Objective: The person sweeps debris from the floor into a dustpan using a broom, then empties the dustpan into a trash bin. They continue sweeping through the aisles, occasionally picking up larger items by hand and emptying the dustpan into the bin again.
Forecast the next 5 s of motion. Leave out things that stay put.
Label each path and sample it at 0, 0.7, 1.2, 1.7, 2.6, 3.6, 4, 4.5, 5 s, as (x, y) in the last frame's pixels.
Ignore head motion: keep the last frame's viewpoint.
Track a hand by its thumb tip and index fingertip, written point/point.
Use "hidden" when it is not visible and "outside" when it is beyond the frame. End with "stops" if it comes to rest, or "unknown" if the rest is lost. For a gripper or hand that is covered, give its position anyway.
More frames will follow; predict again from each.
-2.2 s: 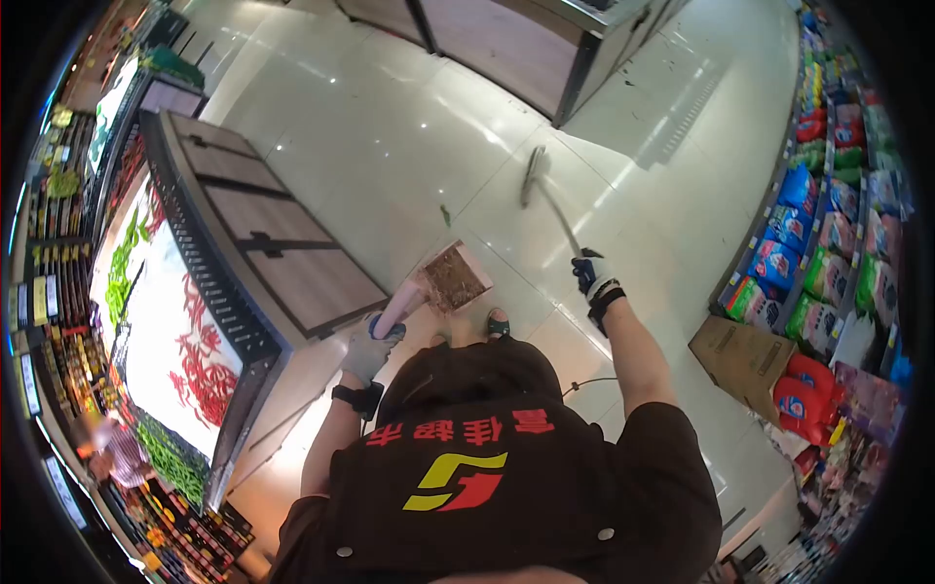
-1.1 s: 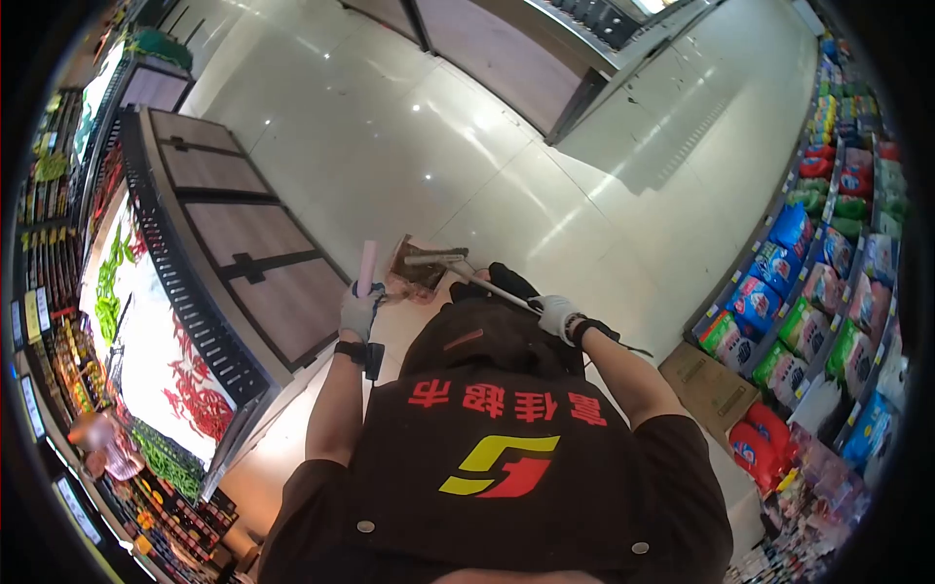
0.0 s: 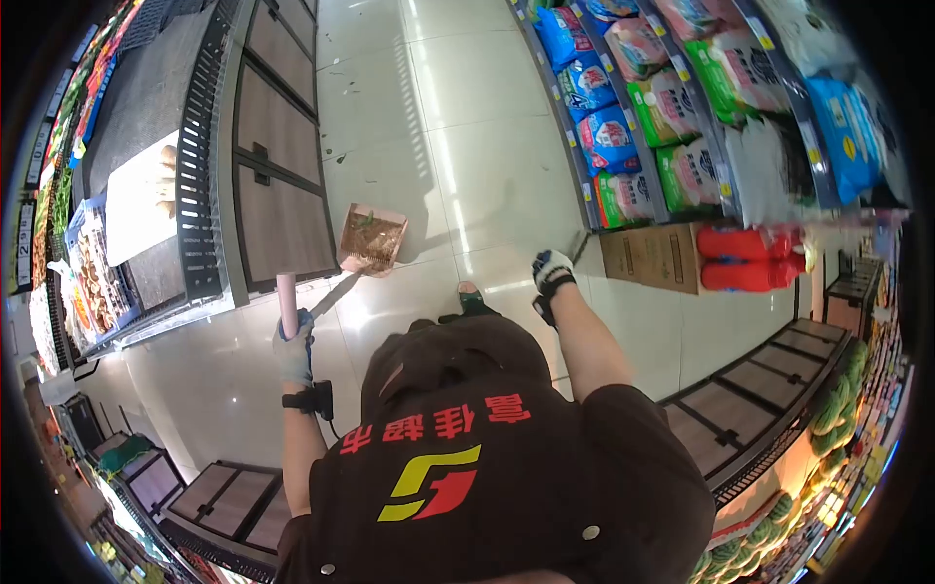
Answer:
long-handled broom: (576, 251) (345, 89) outside (312, 1) outside (292, 81) (304, 91) (310, 78) (329, 42)
pink long-handled dustpan: (367, 245) (284, 166) (277, 103) (280, 86) (284, 82) (258, 113) (261, 115) (272, 109) (277, 113)
left hand: (309, 320)/(303, 314) (270, 211)/(266, 213) (264, 141)/(260, 152) (262, 119)/(259, 126) (258, 117)/(253, 124) (263, 120)/(260, 130) (265, 119)/(261, 130) (271, 116)/(267, 125) (278, 122)/(274, 130)
right hand: (542, 277)/(540, 277) (367, 114)/(372, 108) (341, 11)/(339, 10) (350, 2)/(351, 3) outside (349, 59)/(348, 60) (378, 41)/(370, 45) (368, 60)/(364, 59) (389, 28)/(388, 28)

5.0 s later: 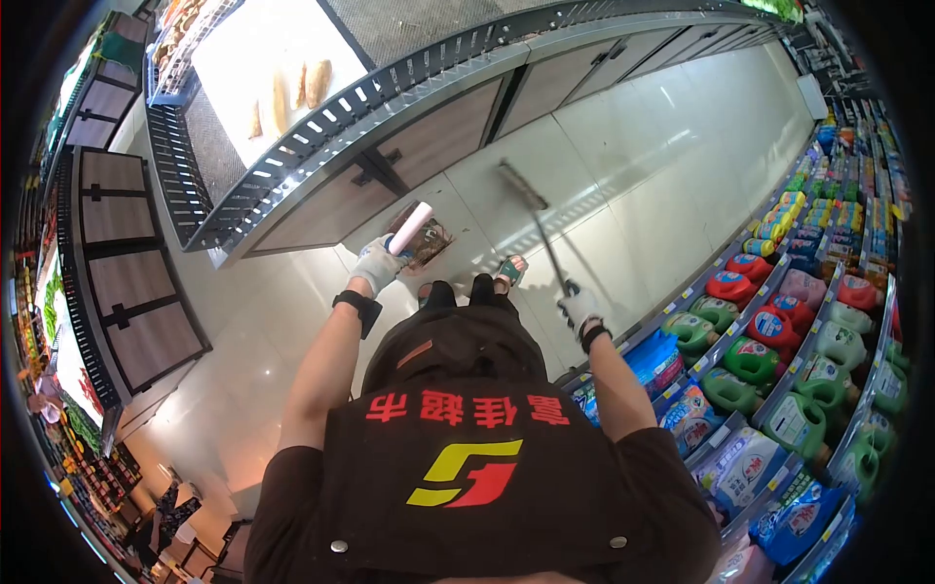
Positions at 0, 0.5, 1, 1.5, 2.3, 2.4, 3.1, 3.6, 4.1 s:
long-handled broom: (539, 225) (451, 285) (456, 242) (464, 257) (443, 290) (440, 295) (628, 220) (696, 157) (678, 150)
pink long-handled dustpan: (422, 241) (407, 257) (389, 266) (372, 271) (356, 285) (361, 284) (559, 182) (656, 125) (680, 101)
left hand: (410, 255)/(403, 246) (404, 258)/(400, 246) (376, 270)/(371, 260) (354, 282)/(347, 274) (334, 307)/(328, 299) (341, 304)/(336, 296) (511, 192)/(502, 184) (641, 123)/(632, 115) (672, 97)/(660, 88)
right hand: (561, 301)/(563, 294) (496, 353)/(504, 340) (478, 309)/(484, 297) (506, 326)/(513, 318) (491, 359)/(495, 361) (482, 356)/(488, 359) (629, 299)/(630, 293) (693, 200)/(690, 201) (705, 228)/(702, 219)

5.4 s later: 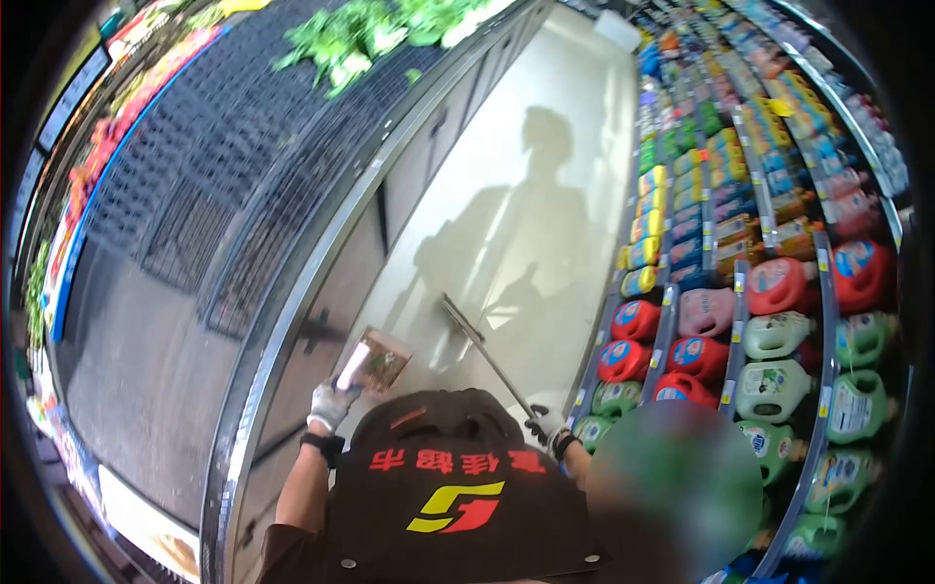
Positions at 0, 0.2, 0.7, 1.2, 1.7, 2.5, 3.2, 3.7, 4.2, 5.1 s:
long-handled broom: (486, 355) (548, 355) (573, 216) (582, 119) (584, 60) (573, 34) (567, 29) (581, 30) (561, 28) (586, 32)
pink long-handled dustpan: (377, 362) (432, 288) (550, 129) (555, 65) (560, 39) (561, 25) (565, 25) (561, 24) (557, 22) (566, 19)
left hand: (361, 388)/(352, 382) (410, 312)/(399, 306) (514, 137)/(508, 137) (540, 66)/(535, 65) (554, 40)/(547, 40) (560, 22)/(554, 24) (569, 26)/(561, 28) (571, 28)/(564, 30) (560, 22)/(555, 25) (568, 21)/(565, 22)
right hand: (527, 423)/(529, 409) (548, 423)/(549, 419) (597, 298)/(597, 298) (594, 164)/(594, 164) (595, 74)/(597, 74) (595, 42)/(592, 44) (591, 39)/(589, 40) (611, 40)/(607, 42) (587, 38)/(582, 39) (613, 43)/(611, 46)

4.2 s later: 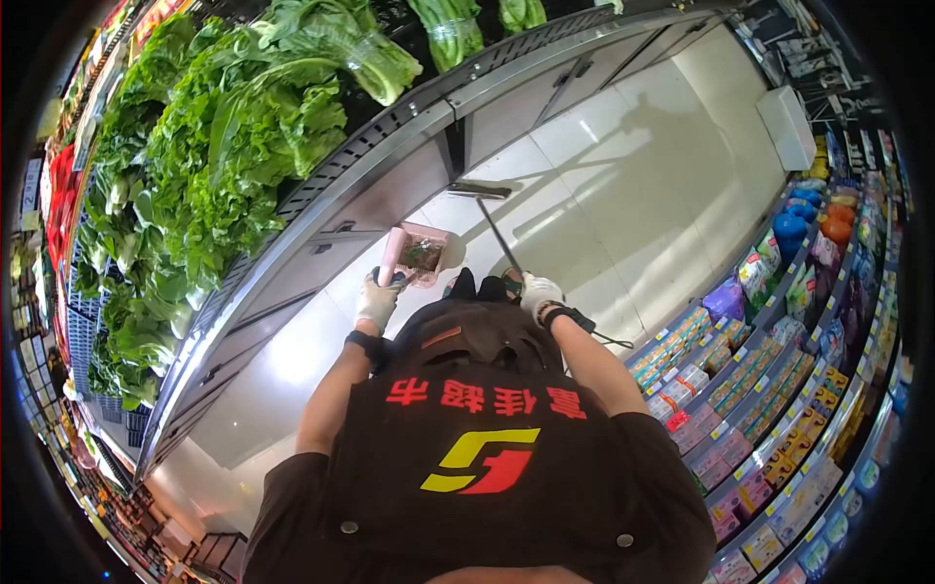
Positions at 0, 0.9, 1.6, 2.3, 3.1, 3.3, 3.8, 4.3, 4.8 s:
long-handled broom: (491, 223) (558, 260) (702, 334) (769, 246) (798, 168) (799, 130) (758, 72) (786, 78) (809, 103)
pink long-handled dustpan: (421, 255) (465, 245) (719, 175) (779, 122) (783, 94) (774, 77) (764, 51) (776, 53) (795, 41)
left hand: (404, 278)/(394, 277) (429, 283)/(417, 283) (691, 159)/(689, 153) (768, 98)/(766, 95) (776, 72)/(773, 69) (768, 62)/(763, 58) (761, 47)/(756, 42) (774, 48)/(768, 44) (790, 33)/(785, 31)
right hand: (525, 293)/(527, 275) (577, 347)/(577, 337) (696, 323)/(694, 335) (766, 243)/(764, 246) (787, 157)/(786, 161) (789, 126)/(791, 125) (769, 95)/(766, 96) (806, 109)/(800, 108) (810, 109)/(810, 109)

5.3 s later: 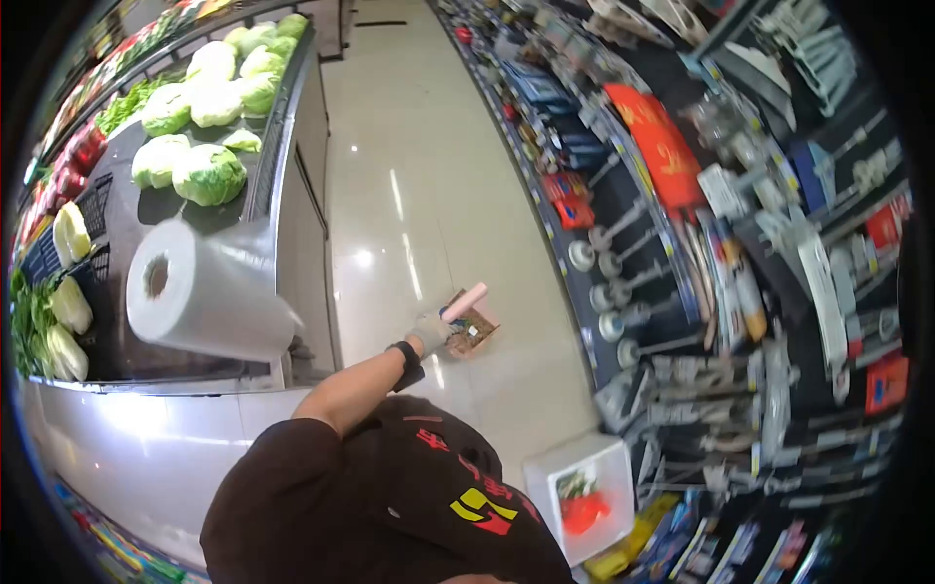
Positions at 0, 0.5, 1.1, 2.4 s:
pink long-handled dustpan: (466, 328) (471, 179) (413, 80) (358, 5)
left hand: (458, 324)/(453, 318) (455, 183)/(444, 185) (405, 81)/(400, 84) (344, 4)/(342, 5)
right hand: (514, 472)/(516, 475) (568, 304)/(569, 307) (531, 157)/(533, 160) (382, 15)/(384, 13)

